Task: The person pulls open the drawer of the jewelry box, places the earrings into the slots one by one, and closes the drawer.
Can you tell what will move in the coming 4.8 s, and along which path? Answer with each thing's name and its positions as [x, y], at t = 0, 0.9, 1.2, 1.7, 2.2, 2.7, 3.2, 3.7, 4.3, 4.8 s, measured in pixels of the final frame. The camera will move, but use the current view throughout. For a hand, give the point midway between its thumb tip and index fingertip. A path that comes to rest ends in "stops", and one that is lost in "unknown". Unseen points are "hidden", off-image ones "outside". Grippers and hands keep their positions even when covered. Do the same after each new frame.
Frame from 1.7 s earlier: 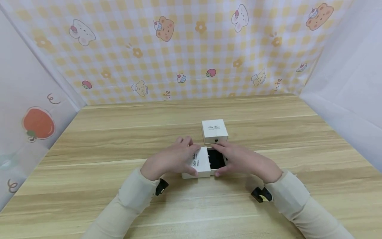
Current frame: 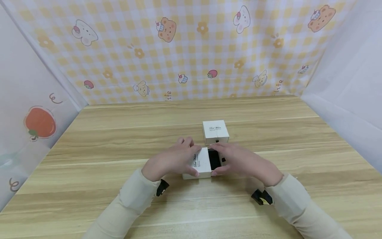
right hand: [209, 161] [222, 160] [222, 161] [222, 161] [221, 161] [218, 162] [216, 163] stops

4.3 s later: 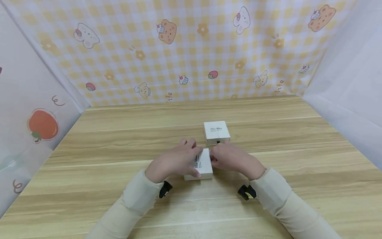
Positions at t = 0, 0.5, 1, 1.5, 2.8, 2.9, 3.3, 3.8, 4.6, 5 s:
white drawer-style jewelry box: [199, 164] [199, 164] [199, 164] [198, 163] [197, 158] [197, 158] [196, 155] [193, 152] [191, 144] [191, 141]
left hand: [200, 164] [200, 164] [200, 164] [198, 162] [193, 163] [193, 163] [192, 159] [190, 154] [188, 145] [187, 142]
right hand: [214, 163] [215, 163] [206, 155] [205, 159] [206, 163] [206, 163] [206, 161] [203, 159] [200, 151] [199, 147]

